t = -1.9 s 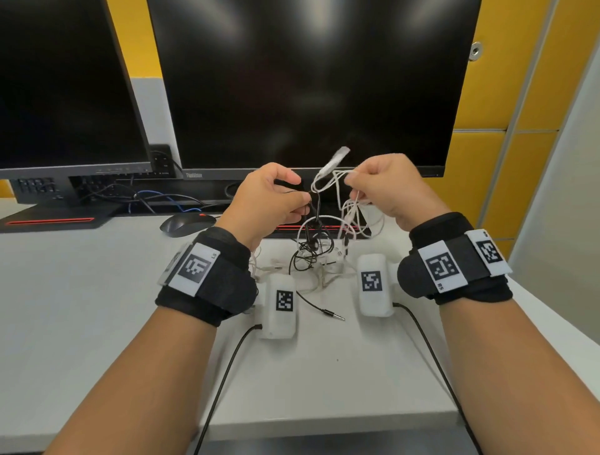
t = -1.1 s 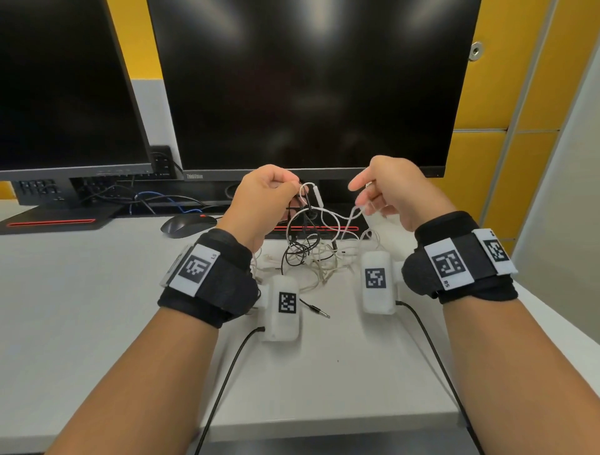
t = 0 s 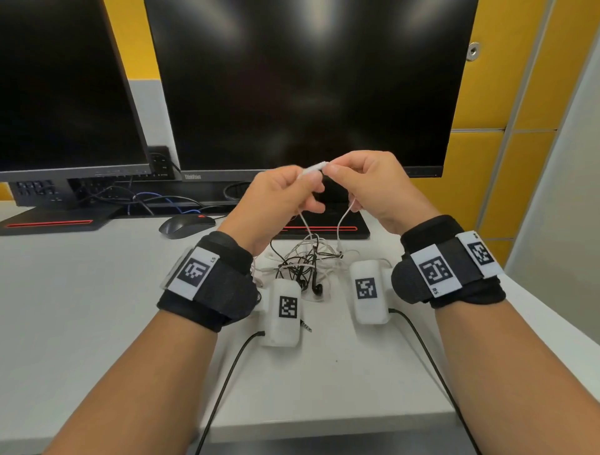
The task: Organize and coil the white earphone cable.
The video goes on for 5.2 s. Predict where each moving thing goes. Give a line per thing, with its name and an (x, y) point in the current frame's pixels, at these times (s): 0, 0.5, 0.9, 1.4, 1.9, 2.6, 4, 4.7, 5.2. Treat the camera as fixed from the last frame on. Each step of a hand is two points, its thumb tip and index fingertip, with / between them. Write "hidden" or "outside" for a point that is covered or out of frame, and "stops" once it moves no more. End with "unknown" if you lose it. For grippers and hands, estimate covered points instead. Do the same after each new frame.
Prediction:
white earphone cable: (319, 171) (291, 149) (298, 178) (299, 196) (336, 187) (358, 169) (371, 159) (339, 203) (322, 188)
black earphone cable: (304, 267) (304, 267) (304, 267) (303, 257) (319, 247) (338, 237) (307, 241) (310, 243) (313, 226)
left hand: (317, 173)/(326, 188) (243, 138)/(267, 145) (271, 155)/(289, 160) (272, 157)/(286, 156) (302, 189)/(284, 168) (322, 196)/(328, 199) (292, 193)/(302, 184) (307, 197)/(316, 186) (301, 181)/(314, 161)
right hand: (328, 162)/(321, 167) (358, 175)/(351, 186) (334, 199)/(334, 203) (312, 230)/(315, 237) (346, 150)/(336, 158) (377, 112)/(367, 118) (399, 110)/(390, 116) (341, 153)/(332, 160) (303, 187)/(308, 192)

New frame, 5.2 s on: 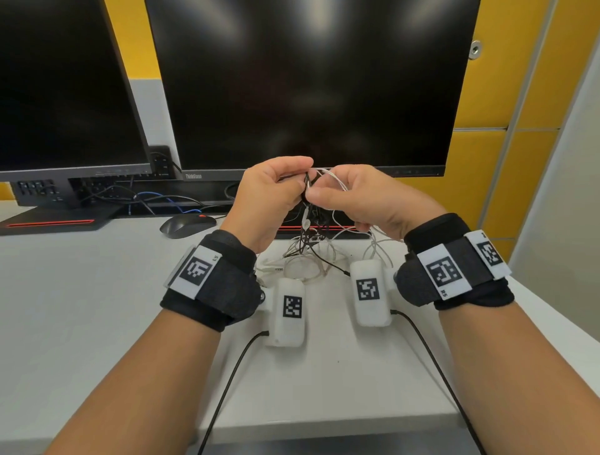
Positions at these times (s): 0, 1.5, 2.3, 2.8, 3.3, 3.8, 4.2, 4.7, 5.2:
white earphone cable: (323, 188) (326, 177) (333, 177) (321, 168) (343, 157) (346, 183) (345, 188) (336, 189) (322, 198)
black earphone cable: (314, 225) (310, 261) stops
left hand: (303, 181)/(316, 160) (322, 183)/(334, 191) (298, 165)/(312, 173) (282, 139)/(300, 145) (305, 161)/(309, 167) (310, 190)/(315, 196) (308, 172)/(312, 177) (306, 179)/(312, 185) (280, 160)/(290, 160)
right hand: (304, 186)/(309, 191) (361, 141)/(347, 158) (363, 140)/(349, 140) (300, 198)/(305, 204) (387, 112)/(378, 106) (360, 164)/(356, 146) (339, 168)/(333, 153) (346, 180)/(330, 169) (375, 198)/(340, 177)

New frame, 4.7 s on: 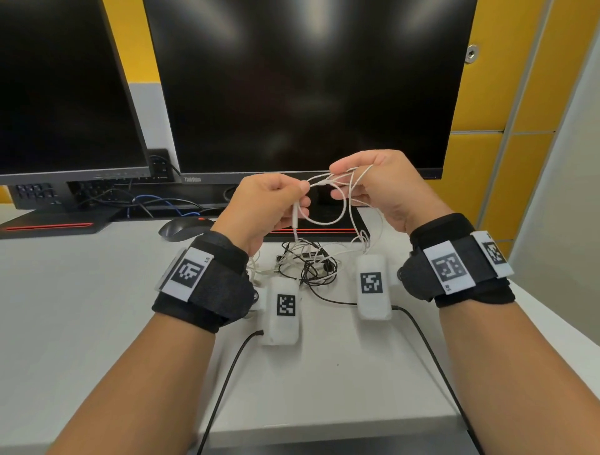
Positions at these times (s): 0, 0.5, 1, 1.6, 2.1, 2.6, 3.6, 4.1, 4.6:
white earphone cable: (334, 192) (321, 202) (320, 192) (334, 195) (334, 189) (313, 207) (315, 202) (314, 182) (328, 197)
left hand: (304, 182)/(310, 189) (279, 164)/(288, 164) (282, 156)/(291, 156) (302, 176)/(301, 175) (327, 206)/(317, 179) (291, 169)/(309, 162) (318, 174)/(320, 170) (220, 145)/(240, 141) (327, 196)/(336, 188)
right hand: (344, 183)/(328, 172) (373, 201)/(338, 180) (322, 188)/(311, 187) (343, 160)/(329, 157) (352, 144)/(341, 135) (354, 152)/(339, 146) (325, 159)/(312, 172) (331, 163)/(327, 180) (344, 141)/(337, 145)

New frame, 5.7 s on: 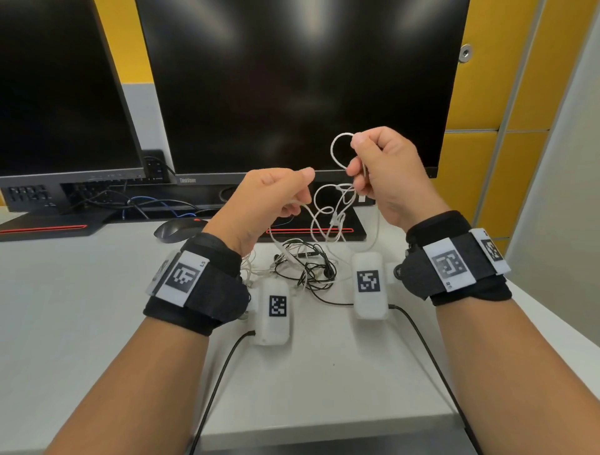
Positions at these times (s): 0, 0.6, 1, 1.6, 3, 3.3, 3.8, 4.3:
white earphone cable: (336, 199) (337, 192) (333, 191) (342, 202) (305, 178) (309, 178) (332, 197) (320, 198)
left hand: (310, 171)/(311, 203) (308, 195)/(313, 191) (261, 178)/(264, 172) (312, 201)/(327, 197) (229, 150)/(242, 155) (246, 153)/(253, 147) (338, 211)/(333, 201) (305, 194)/(314, 201)
right hand: (358, 137)/(348, 142) (354, 141)/(348, 150) (369, 138)/(362, 148) (349, 140)/(338, 145) (360, 119)/(350, 144) (366, 122)/(348, 101) (350, 124)/(333, 122) (375, 126)/(354, 124)

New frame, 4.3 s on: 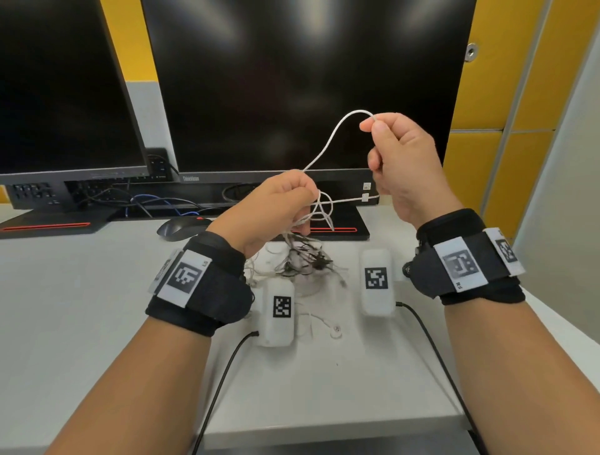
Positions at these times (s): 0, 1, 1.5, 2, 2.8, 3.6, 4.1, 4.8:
white earphone cable: (323, 197) (335, 194) (311, 191) (299, 172) (305, 135) (334, 146) (317, 190) (319, 180)
left hand: (309, 193)/(318, 200) (295, 192)/(300, 204) (311, 173)/(305, 169) (217, 154)/(229, 151) (256, 150)/(274, 157) (312, 170)/(327, 170) (303, 159)/(307, 171) (305, 168)/(315, 173)
right hand: (380, 124)/(359, 123) (396, 120)/(382, 122) (349, 136)/(335, 143) (350, 128)/(340, 143) (354, 118)/(344, 143) (354, 118)/(337, 131) (315, 156)/(315, 193) (326, 143)/(323, 178)

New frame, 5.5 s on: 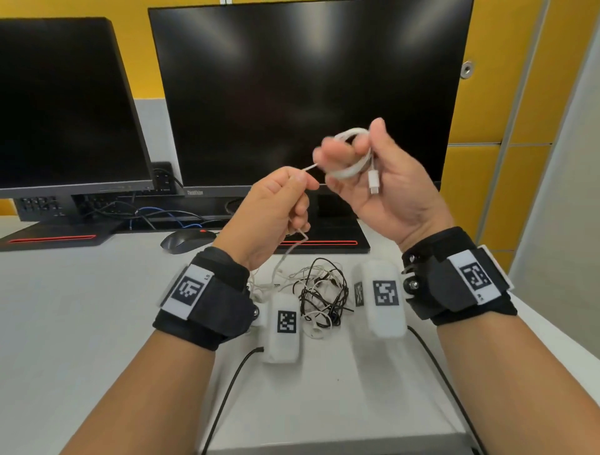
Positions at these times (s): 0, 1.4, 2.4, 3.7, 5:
white earphone cable: (345, 161) (345, 157) (339, 158) (311, 188) (318, 190)
left hand: (304, 176)/(320, 188) (326, 196)/(337, 220) (288, 180)/(300, 184) (289, 167)/(305, 185) (311, 170)/(324, 193)
right hand: (370, 123)/(352, 149) (363, 128)/(330, 137) (359, 133)/(347, 160) (326, 148)/(319, 189) (321, 167)/(316, 193)

